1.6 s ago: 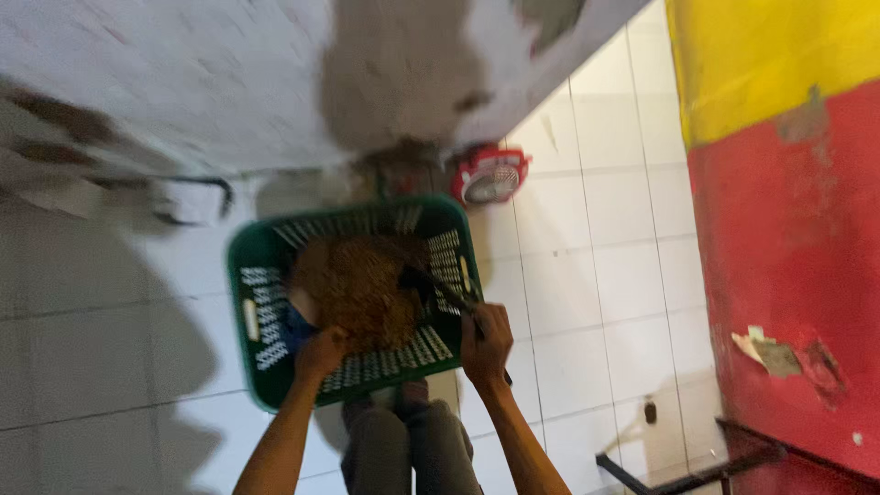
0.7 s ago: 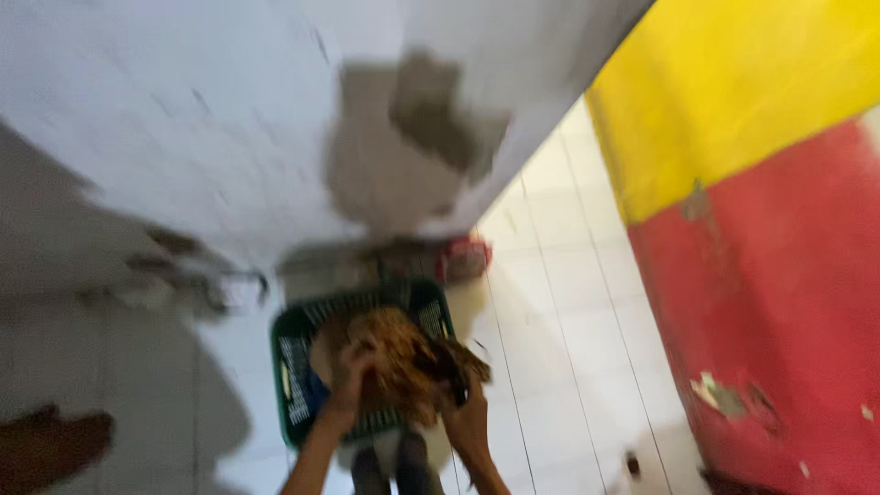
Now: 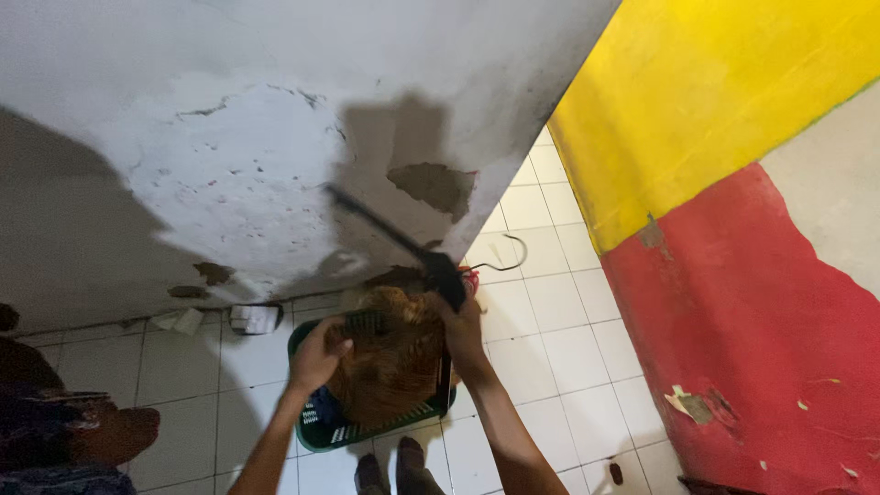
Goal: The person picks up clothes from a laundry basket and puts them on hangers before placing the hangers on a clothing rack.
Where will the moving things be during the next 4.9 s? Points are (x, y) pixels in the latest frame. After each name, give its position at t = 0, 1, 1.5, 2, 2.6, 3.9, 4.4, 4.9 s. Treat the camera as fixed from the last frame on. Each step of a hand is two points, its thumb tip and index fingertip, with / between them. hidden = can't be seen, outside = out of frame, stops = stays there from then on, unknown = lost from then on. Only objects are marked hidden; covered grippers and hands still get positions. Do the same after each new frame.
brown patterned batik shirt: (389, 357) (419, 332) (380, 382) (396, 403) (299, 413) (350, 414) (363, 413) (378, 424)
black clothes hanger: (440, 275) (548, 307) (432, 327) (425, 334) (494, 313) (403, 396) (404, 399) (469, 379)
left hand: (354, 341)/(344, 320) (410, 289)/(398, 265) (381, 329)/(354, 293) (350, 353)/(344, 345) (352, 344)/(349, 335) (330, 343)/(334, 327) (331, 368)/(336, 350) (350, 362)/(350, 349)
right hand: (428, 293)/(427, 287) (541, 308)/(533, 306) (416, 359)/(423, 334) (410, 361)/(420, 337) (500, 332)/(488, 322) (413, 412)/(410, 400) (421, 416)/(413, 401) (473, 389)/(472, 368)

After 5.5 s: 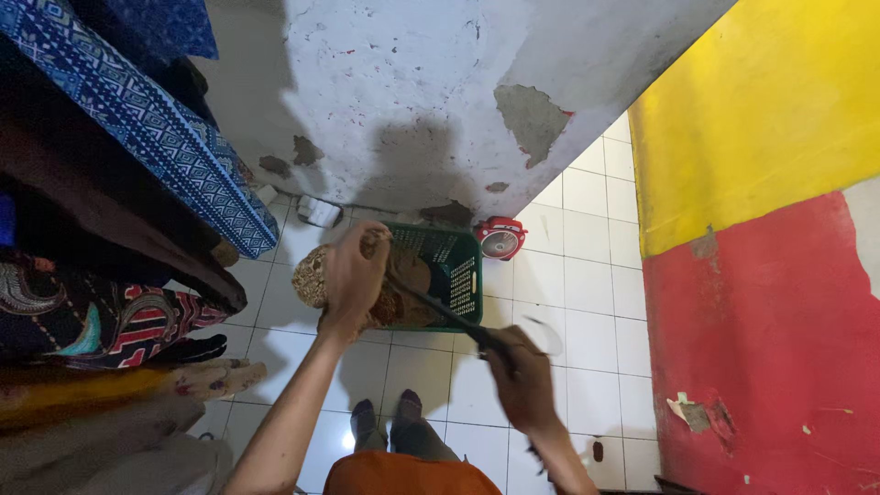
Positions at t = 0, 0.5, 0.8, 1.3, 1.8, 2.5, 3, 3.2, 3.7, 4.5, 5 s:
brown patterned batik shirt: (351, 282) (377, 266) (369, 261) (377, 244) (427, 212) (428, 215) (388, 242) (385, 241) (403, 221) (398, 226) (394, 247)
black clothes hanger: (484, 338) (450, 305) (435, 317) (460, 290) (476, 262) (471, 256) (465, 246) (469, 246) (478, 239) (462, 243) (484, 284)
left hand: (383, 237)/(384, 229) (439, 276)/(440, 265) (403, 257)/(403, 244) (448, 276)/(451, 257) (415, 297)/(403, 272) (443, 321)/(436, 309) (422, 287)/(410, 274) (420, 287)/(417, 285) (413, 276)/(409, 269) (410, 269)/(410, 268) (383, 187)/(389, 182)
right hand: (488, 351)/(481, 335) (443, 300)/(443, 288) (433, 322)/(432, 307) (456, 279)/(454, 272) (483, 247)/(476, 244) (477, 239)/(468, 243) (463, 243)/(463, 243) (465, 243)/(460, 248) (476, 240)/(469, 242) (460, 244)/(459, 237) (477, 281)/(489, 265)

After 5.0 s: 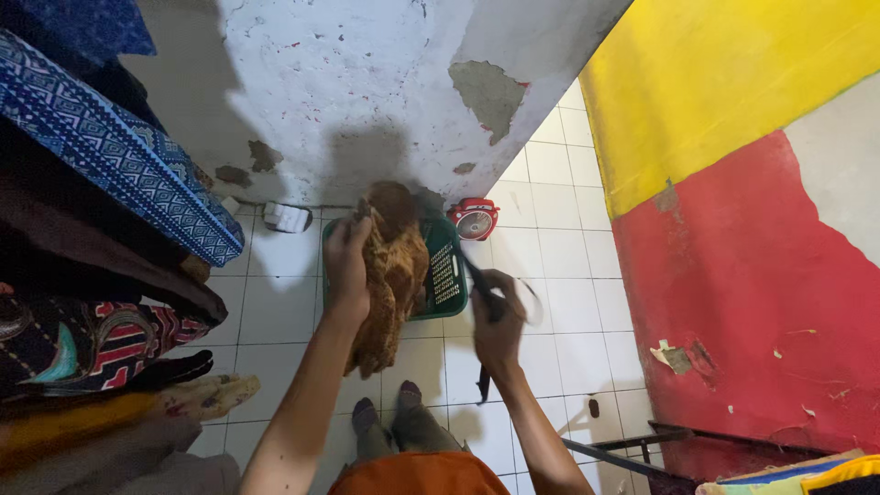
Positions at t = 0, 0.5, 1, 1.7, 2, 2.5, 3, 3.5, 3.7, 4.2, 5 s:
brown patterned batik shirt: (389, 275) (405, 252) (427, 251) (412, 303) (399, 301) (416, 275) (405, 310) (419, 277) (419, 291) (399, 302) (396, 292)
black clothes hanger: (484, 292) (466, 297) (485, 271) (500, 282) (455, 309) (544, 225) (463, 307) (480, 259) (474, 250) (475, 263) (490, 267)
left hand: (366, 220)/(371, 213) (438, 242)/(443, 215) (440, 364)/(428, 323) (400, 260)/(409, 261) (403, 254)/(409, 254) (417, 292)/(417, 274) (417, 231)/(413, 220) (420, 273)/(398, 238) (433, 311)/(425, 279) (404, 254)/(402, 250) (337, 250)/(341, 247)
right hand: (477, 290)/(485, 272) (450, 276)/(454, 261) (499, 242)/(494, 248) (484, 280)/(502, 263) (425, 315)/(456, 276) (528, 227)/(542, 211) (442, 305)/(469, 277) (456, 265)/(485, 238) (452, 248)/(477, 231) (458, 249)/(479, 240) (478, 287)/(489, 253)

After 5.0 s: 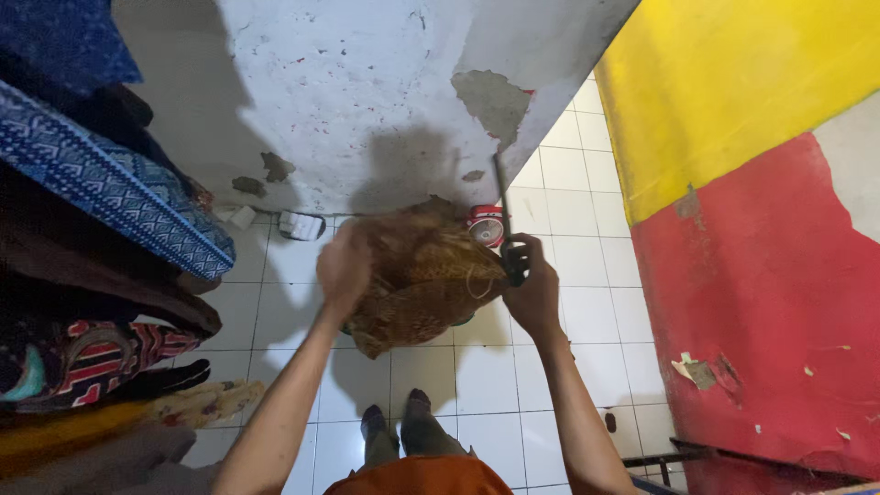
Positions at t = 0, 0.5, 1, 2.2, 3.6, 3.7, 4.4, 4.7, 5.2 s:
brown patterned batik shirt: (415, 275) (389, 284) (397, 286) (409, 301) (425, 299) (422, 299) (435, 292) (433, 305) (426, 294)
black clothes hanger: (512, 254) (529, 298) (449, 297) (451, 299) hidden hidden hidden hidden hidden
left hand: (359, 230)/(362, 228) (395, 211)/(384, 210) (443, 240)/(442, 237) (521, 265)/(523, 260) (379, 193)/(373, 192) (380, 196)/(375, 195) (352, 214)/(349, 204) (362, 239)/(354, 229) (357, 173)/(349, 157)
right hand: (498, 274)/(512, 240) (515, 306)/(518, 297) (448, 312)/(453, 300) (424, 312)/(421, 295) (482, 339)/(480, 323) (477, 335)/(475, 319) (488, 349)/(485, 333) (493, 363)/(490, 346) (502, 378)/(498, 361)

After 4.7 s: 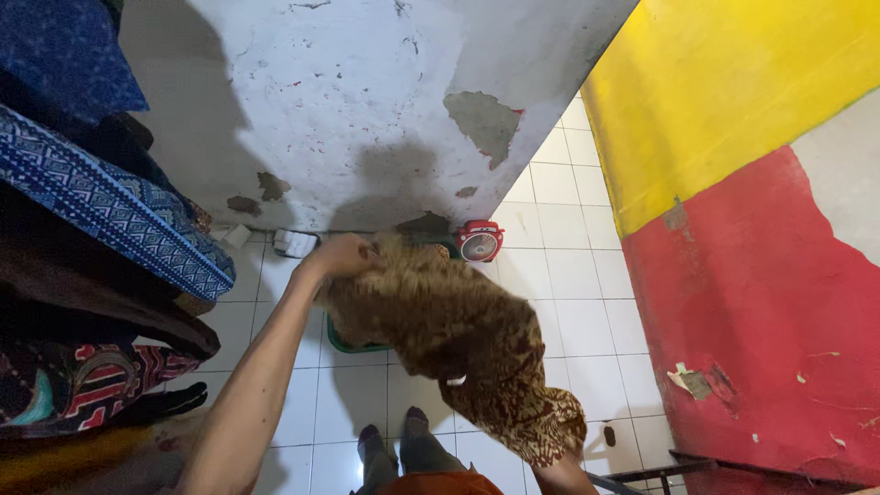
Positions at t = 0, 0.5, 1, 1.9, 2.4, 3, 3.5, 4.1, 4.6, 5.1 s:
brown patterned batik shirt: (454, 330) (448, 317) (466, 303) (436, 322) (417, 310) (424, 341) (431, 332) (439, 331) (440, 348) (429, 345)
left hand: (386, 264)/(379, 254) (387, 200)/(379, 185) (369, 181)/(351, 167) (414, 247)/(406, 224) (387, 197)/(371, 178) (414, 276)/(406, 281) (419, 274)/(414, 253) (439, 273)/(439, 256) (442, 282)/(447, 268) (409, 263)/(420, 243)
right hand: (514, 391)/(511, 373) (523, 407)/(519, 389) (546, 406)/(541, 388) (503, 402)/(498, 385) (485, 381)/(481, 363) (480, 385)/(475, 368) (481, 382)/(475, 364) (476, 379)/(471, 361) (457, 353)/(450, 334) (468, 373)/(461, 354)

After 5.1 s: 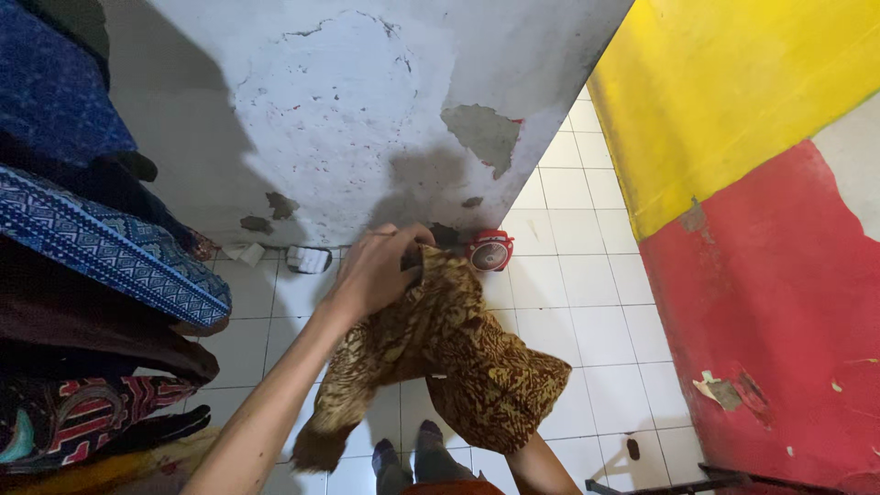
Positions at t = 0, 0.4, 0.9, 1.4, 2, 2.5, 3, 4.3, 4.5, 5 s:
brown patterned batik shirt: (447, 344) (447, 305) (461, 316) (453, 311) (411, 276) (372, 307) (403, 330) (420, 315) stops
black clothes hanger: hidden (411, 260) (402, 248) (402, 245) (339, 190) (370, 240) (388, 272) (434, 274) (445, 278) (454, 273)
left hand: (415, 264)/(424, 243) (334, 219)/(342, 209) (326, 250)/(335, 249) (345, 217)/(357, 213) (283, 138)/(303, 138) (355, 181)/(380, 191) (401, 239)/(403, 214) (361, 281)/(375, 262) (392, 286)/(397, 272) (409, 284)/(411, 267)
right hand: (491, 368)/(483, 349) (507, 372)/(499, 352) (517, 382)/(508, 362) (522, 365)/(511, 353) (536, 389)/(525, 385) (527, 362)/(528, 355) (399, 270)/(394, 257) (473, 263)/(469, 256) (477, 235)/(471, 248) (481, 226)/(482, 252)

